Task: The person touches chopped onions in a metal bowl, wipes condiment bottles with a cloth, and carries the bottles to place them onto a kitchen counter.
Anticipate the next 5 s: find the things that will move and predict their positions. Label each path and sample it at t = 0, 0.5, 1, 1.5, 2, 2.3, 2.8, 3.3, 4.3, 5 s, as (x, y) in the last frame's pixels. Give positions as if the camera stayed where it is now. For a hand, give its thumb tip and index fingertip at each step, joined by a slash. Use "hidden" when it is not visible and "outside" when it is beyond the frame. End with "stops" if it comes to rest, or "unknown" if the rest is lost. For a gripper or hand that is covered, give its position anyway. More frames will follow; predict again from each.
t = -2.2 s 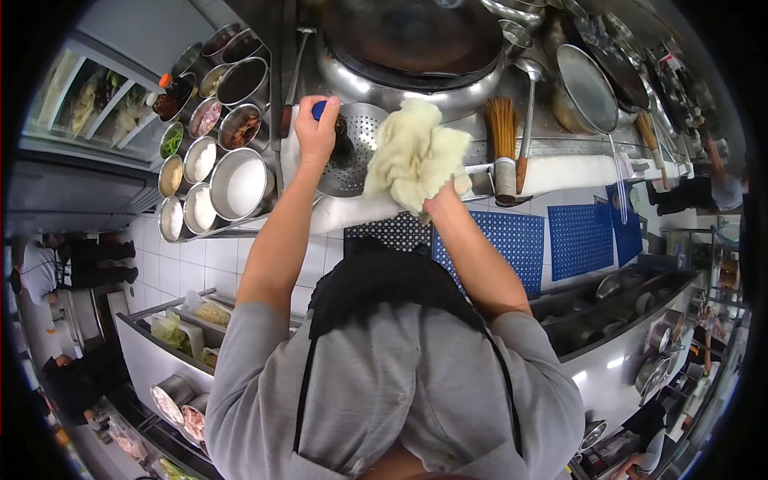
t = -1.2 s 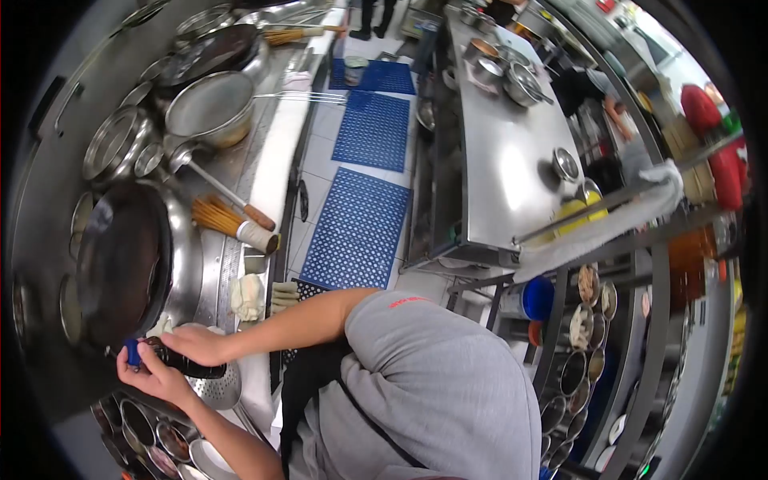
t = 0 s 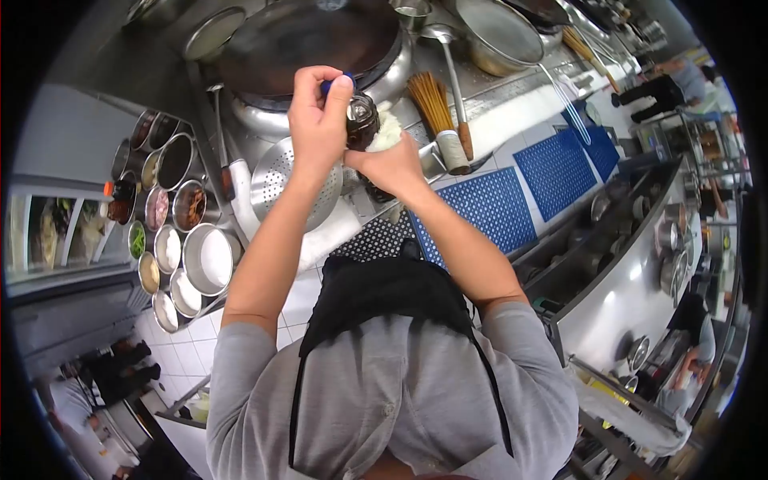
dark sauce bottle with blue cap: (362, 130) (335, 151) (309, 169) (297, 158) (197, 215) (157, 222) (178, 211) (77, 213) hidden (109, 195)
pale yellow cloth: (385, 132) (368, 146) (352, 158) (349, 223) (309, 182) (321, 185) (292, 199) (340, 204) (385, 201) (423, 176)
left hand: (352, 80)/(339, 74) (321, 109)/(297, 97) (264, 102)/(255, 90) (295, 150)/(249, 141) (175, 186)/(155, 189) (118, 207)/(111, 209) (135, 192)/(129, 192) (58, 188)/(48, 195) (105, 186)/(95, 190) (98, 212)/(101, 212)
right hand: (342, 158)/(357, 135) (319, 179)/(323, 145) (323, 193)/(300, 175) (312, 151)/(293, 164) (270, 169)/(283, 178) (293, 146)/(285, 168) (267, 177)/(260, 191) (320, 197)/(318, 194) (382, 173)/(375, 178) (458, 144)/(449, 144)

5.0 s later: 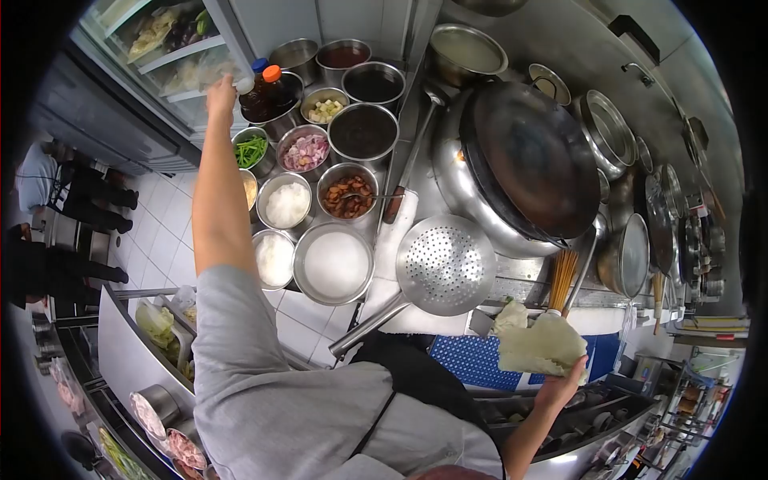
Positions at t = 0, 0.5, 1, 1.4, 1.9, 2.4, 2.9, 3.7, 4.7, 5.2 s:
dark sauce bottle with blue cap: (260, 79) (260, 79) (260, 79) (260, 79) (260, 79) (260, 79) (260, 79) (260, 79) (400, 149) (439, 211)
pale yellow cloth: (540, 346) (529, 358) (519, 292) (516, 324) (466, 275) (444, 278) stops
dark sauce bottle with orange cap: (275, 91) (275, 91) (275, 91) (275, 91) (275, 91) (275, 91) (275, 91) (275, 91) (415, 214) (460, 257)
amber sauce bottle with white cap: (252, 101) (252, 101) (252, 101) (252, 101) (252, 101) (252, 101) (252, 101) (252, 101) (361, 216) (420, 257)
steel bottle-holder pot: (277, 110) (277, 110) (277, 110) (277, 110) (277, 110) (277, 110) (277, 110) (276, 112) (399, 223) (433, 250)
left hand: (234, 76)/(234, 79) (255, 87)/(234, 80) (519, 297)/(527, 287) (503, 330)/(534, 312) (473, 275)/(483, 258) (401, 206)/(400, 202) (240, 111)/(234, 116) (244, 105)/(245, 113) (328, 170)/(339, 172) (391, 237)/(393, 243)
right hand: (585, 359)/(574, 346) (574, 372)/(568, 357) (522, 356)/(546, 314) (562, 347)/(566, 338) (551, 344)/(555, 336) (551, 346)/(553, 337) (529, 374)/(528, 373) (515, 373)/(513, 371) (504, 345)/(499, 344) (472, 276)/(479, 265)

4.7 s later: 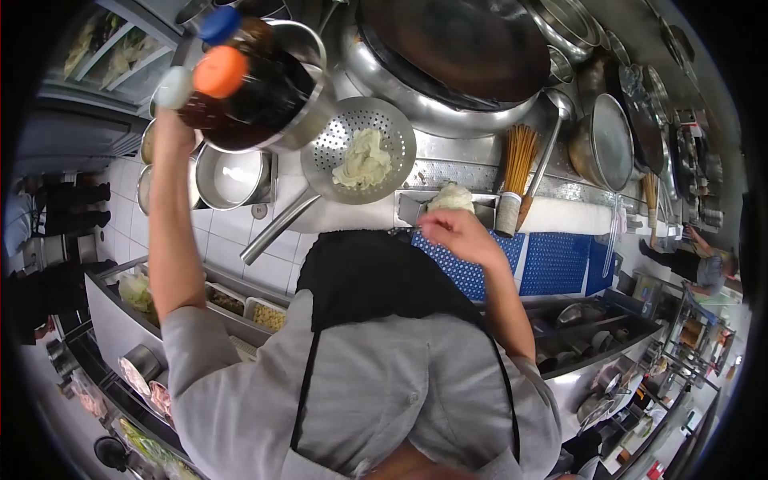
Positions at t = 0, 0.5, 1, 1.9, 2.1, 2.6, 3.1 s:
dark sauce bottle with blue cap: (244, 40) (324, 90) (360, 117) (366, 119) (366, 119) (366, 119) hidden
dark sauce bottle with orange cap: (250, 86) (346, 129) (370, 154) (432, 146) (526, 200) (577, 384) (579, 402)
amber sauce bottle with white cap: (206, 108) (302, 139) (331, 149) (323, 150) (464, 179) (609, 363) (606, 384)
steel bottle-holder pot: (266, 108) (335, 135) (354, 141) (361, 154) (361, 154) hidden hidden
left hand: (181, 82)/(196, 81) (277, 128)/(280, 134) (310, 135)/(303, 143) (320, 135)/(303, 105) (404, 164)/(383, 80) (608, 353)/(625, 331) (610, 389)/(617, 380)
right hand: (428, 231)/(425, 230) (386, 156)/(392, 143) (373, 128)/(385, 100) (448, 136)/(483, 133) (541, 210)/(569, 211) (592, 385)/(587, 396) (595, 407)/(589, 414)

